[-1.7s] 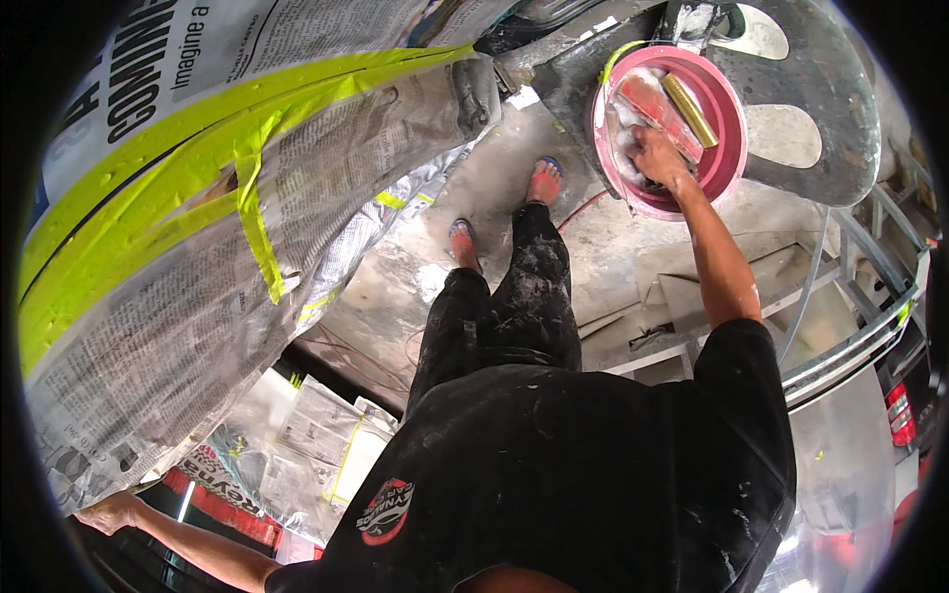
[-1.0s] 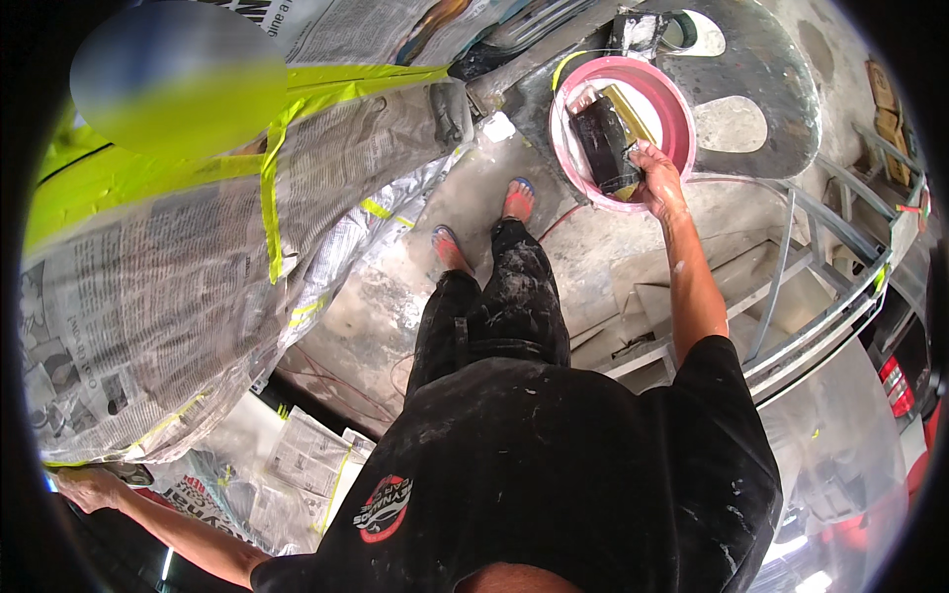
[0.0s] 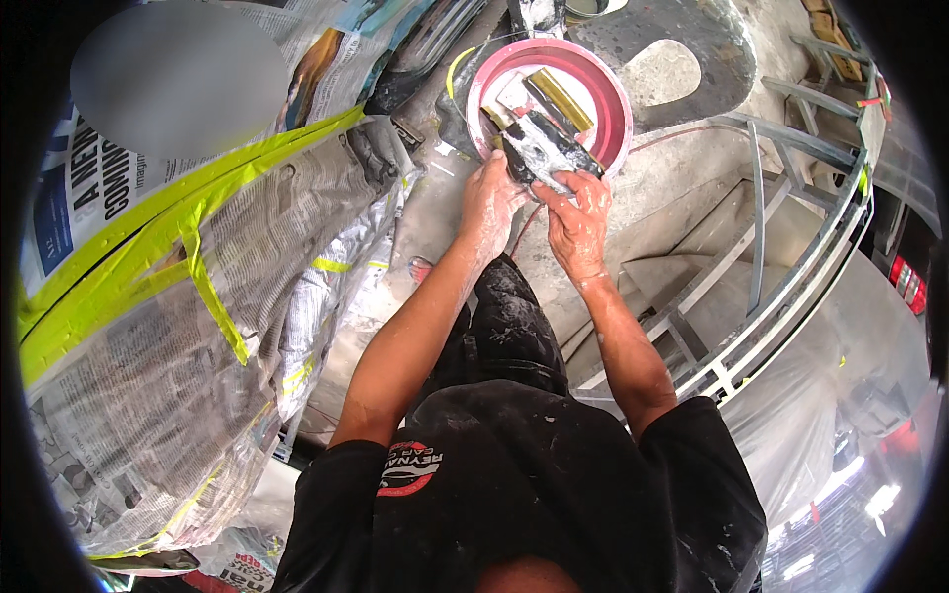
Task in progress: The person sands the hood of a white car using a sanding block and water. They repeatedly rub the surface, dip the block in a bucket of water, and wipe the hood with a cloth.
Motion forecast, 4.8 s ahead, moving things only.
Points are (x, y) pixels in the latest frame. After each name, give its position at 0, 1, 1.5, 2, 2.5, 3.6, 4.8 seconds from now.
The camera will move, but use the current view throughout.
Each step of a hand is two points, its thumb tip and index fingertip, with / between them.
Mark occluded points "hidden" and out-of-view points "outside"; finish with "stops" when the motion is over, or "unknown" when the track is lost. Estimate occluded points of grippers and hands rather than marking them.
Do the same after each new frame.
black and olive sandpaper sheet: (543, 150) (561, 167) (529, 144) (516, 168) (464, 167) (222, 510) (223, 513)
left hand: (503, 151)/(519, 148) (509, 163)/(513, 154) (484, 148)/(478, 129) (488, 187)/(483, 163) (425, 217)/(434, 186) (230, 526)/(210, 527) (183, 499)/(173, 484)
right hand: (554, 204)/(534, 188) (591, 167)/(594, 155) (573, 180)/(570, 178) (573, 175)/(571, 166) (537, 168)/(521, 161) (239, 481)/(208, 477) (218, 517)/(189, 532)

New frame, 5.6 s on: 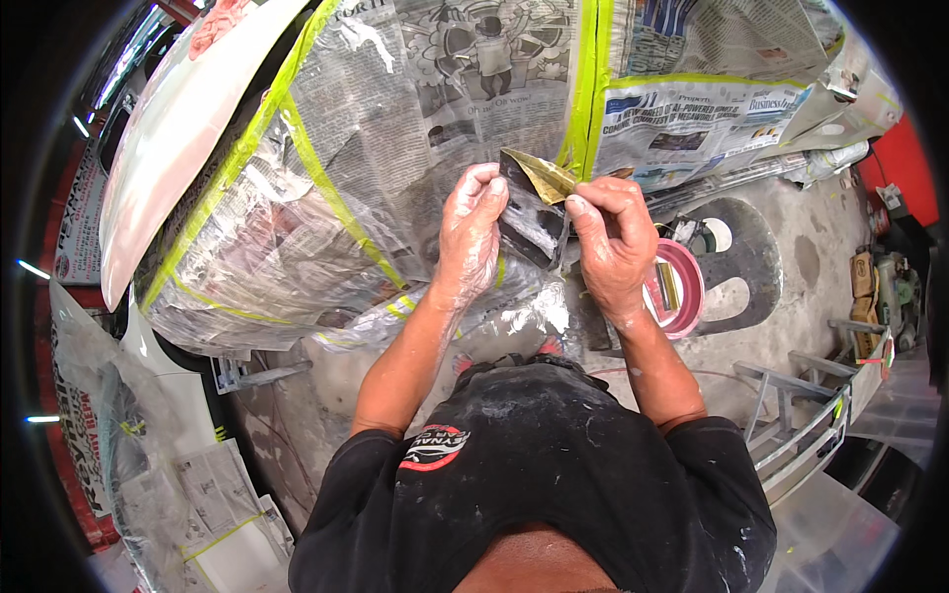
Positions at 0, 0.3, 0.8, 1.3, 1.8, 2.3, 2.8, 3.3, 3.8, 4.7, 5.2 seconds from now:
black and olive sandpaper sheet: (531, 222) (524, 224) (565, 226) (649, 245) (660, 275) (637, 226) (612, 214) (482, 203) (347, 238) (228, 141) (268, 60)
black and olive sandpaper sheet: (541, 176) (541, 187) (590, 203) (672, 230) (700, 263) (664, 308) (685, 273) stops
left hand: (498, 181)/(503, 168) (504, 174)/(526, 159) (537, 189)/(566, 192) (652, 229)/(649, 232) (665, 239)/(664, 247) (622, 206)/(627, 210) (583, 221)/(585, 198) (446, 228)/(422, 219) (343, 254)/(338, 240) (236, 136)/(225, 127) (278, 52)/(265, 63)
right hand: (571, 204)/(581, 184) (567, 208)/(566, 202) (615, 218)/(622, 222) (671, 255)/(676, 257) (680, 299)/(689, 302) (683, 315)/(689, 316) (639, 262)/(613, 254) (505, 212)/(500, 197) (348, 260)/(330, 195) (402, 92)/(384, 61) (481, 44)/(474, 14)

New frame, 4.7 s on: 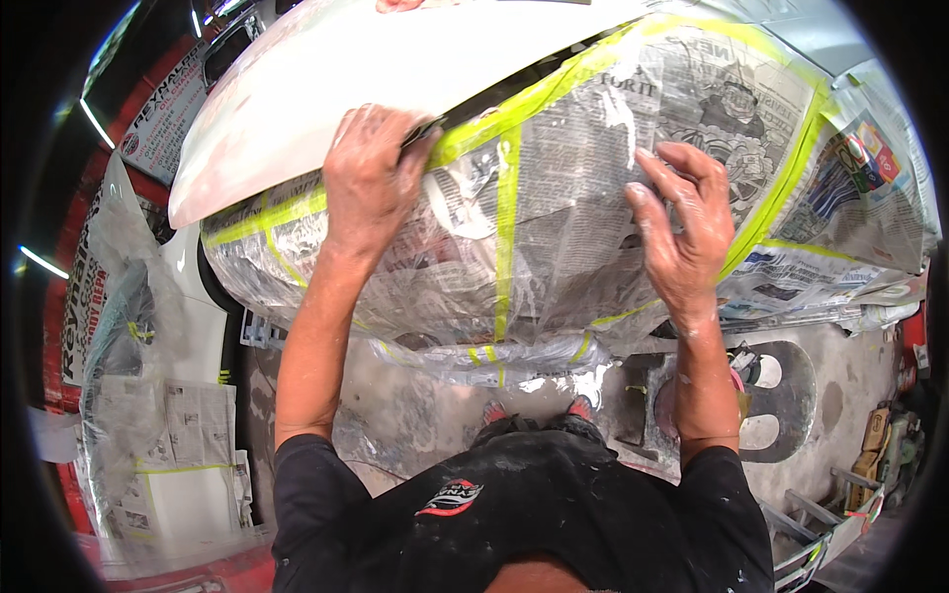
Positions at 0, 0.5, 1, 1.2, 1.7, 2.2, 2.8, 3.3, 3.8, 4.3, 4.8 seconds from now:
black and olive sandpaper sheet: (421, 133) (510, 74) (583, 14) (592, 14) hidden hidden hidden hidden hidden hidden (609, 7)
left hand: (432, 133)/(424, 116) (524, 71)/(506, 74) (606, 23)/(582, 19) (608, 15)/(595, 11) (628, 4)/outside (630, 2)/outside outside (645, 5)/outside outside outside (629, 10)/(623, 1)
right hand: (632, 192)/(639, 158) (702, 177)/(716, 152) (727, 217)/(742, 196) (734, 230)/(750, 209) (729, 234)/(749, 211) (735, 259)/(755, 239) (721, 267)/(739, 246) (719, 274)/(738, 253) (710, 268)/(725, 247) (713, 283)/(729, 262) (711, 281)/(726, 262)

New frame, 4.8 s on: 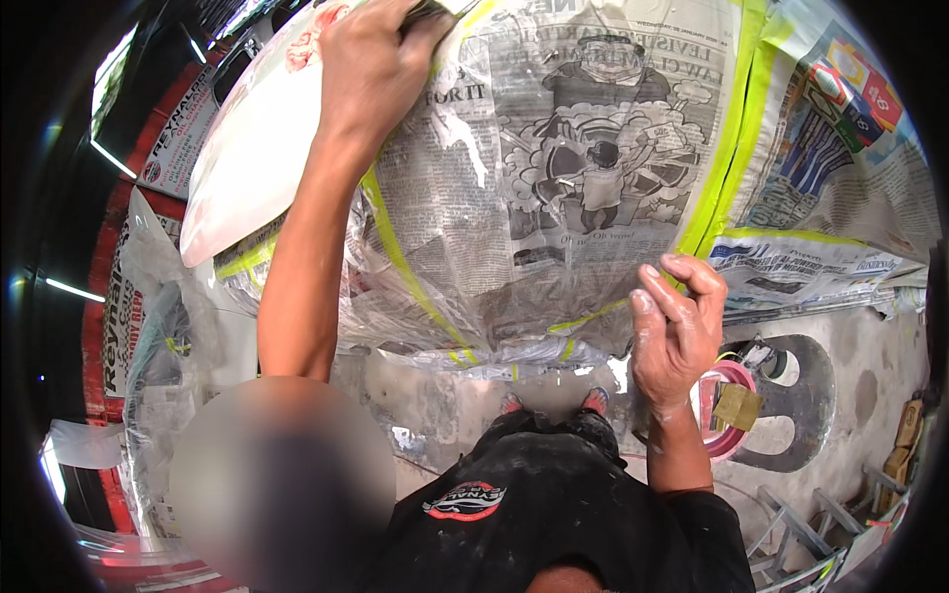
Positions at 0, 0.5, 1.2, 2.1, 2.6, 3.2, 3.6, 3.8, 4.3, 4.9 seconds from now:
black and olive sandpaper sheet: (427, 12) (388, 56) (344, 119) (428, 247) (358, 141) (361, 128) (266, 224) (228, 244) (246, 226) (273, 210)
left hand: (447, 5)/outside outside (361, 117)/(352, 102) (421, 250)/(406, 203) (372, 222)/(344, 182) (275, 335)/(263, 316) (276, 339)/(268, 318) (272, 338)/(266, 320) (251, 378)/(250, 365) (270, 429)/(272, 422)
right hand: (634, 293)/(645, 270) (641, 306)/(646, 283) (619, 310)/(622, 284) (426, 355)/(438, 227) (372, 152)/(336, 145) (362, 133)/(356, 121) (274, 223)/(264, 220) (230, 246)/(228, 239) (249, 231)/(245, 226) (278, 216)/(270, 208)

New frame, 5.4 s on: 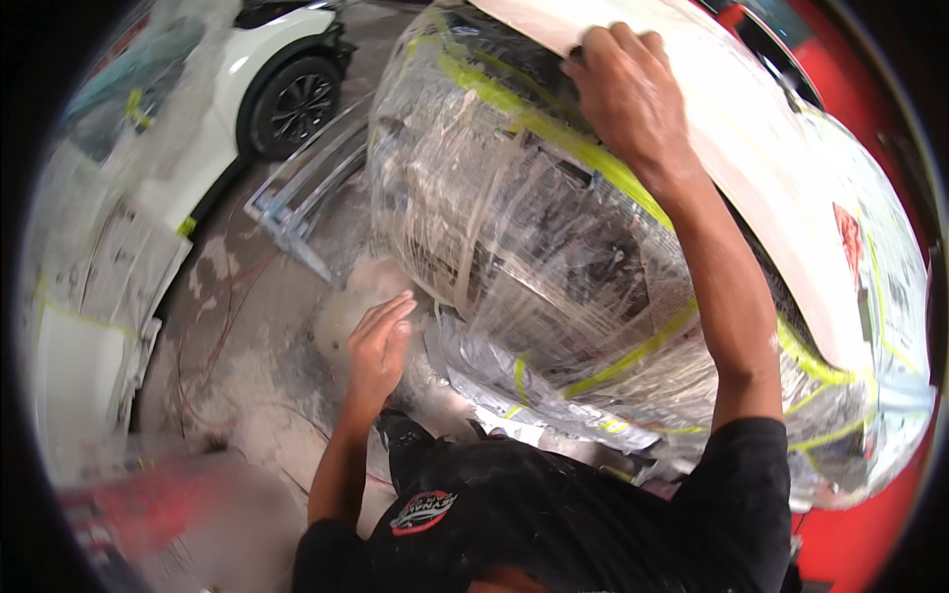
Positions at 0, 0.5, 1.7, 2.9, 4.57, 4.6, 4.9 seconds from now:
black and olive sandpaper sheet: (577, 56) (602, 101) outside outside (651, 141) (650, 144) (759, 235)
left hand: (402, 319)/(407, 301) (325, 219)/(337, 210) (319, 141)/(331, 144) (259, 181)/(267, 184) (285, 53)/(300, 54) (286, 48)/(301, 49) (424, 31)/(458, 15)
right hand: (573, 59)/(590, 53) (615, 104)/(617, 95) outside outside (628, 135)/(642, 133) (632, 138)/(648, 137) (753, 227)/(766, 223)

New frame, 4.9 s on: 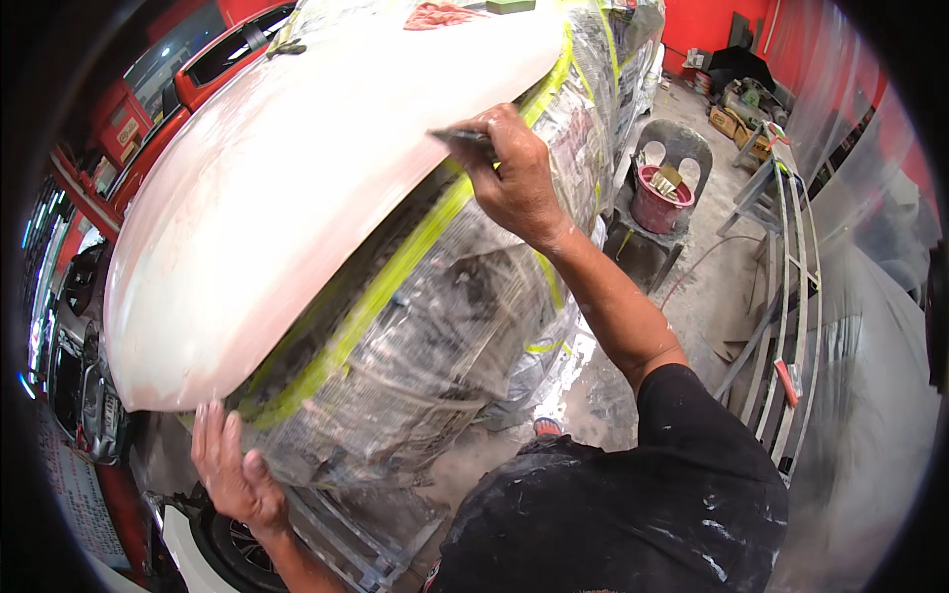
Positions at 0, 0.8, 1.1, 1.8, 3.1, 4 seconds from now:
black and olive sandpaper sheet: (464, 141) (471, 118) (530, 64) (537, 70) (543, 21) (545, 29)
left hand: (249, 446)/(228, 410) (350, 259)/(327, 205) (357, 251)/(338, 196) (368, 244)/(353, 186) (460, 150)/(436, 92) (540, 74)/(484, 51)
right hand: (455, 145)/(454, 132) (496, 139)/(476, 107) (542, 81)/(528, 50) (551, 85)/(538, 60) (553, 24)/(536, 16) (572, 40)/(551, 20)

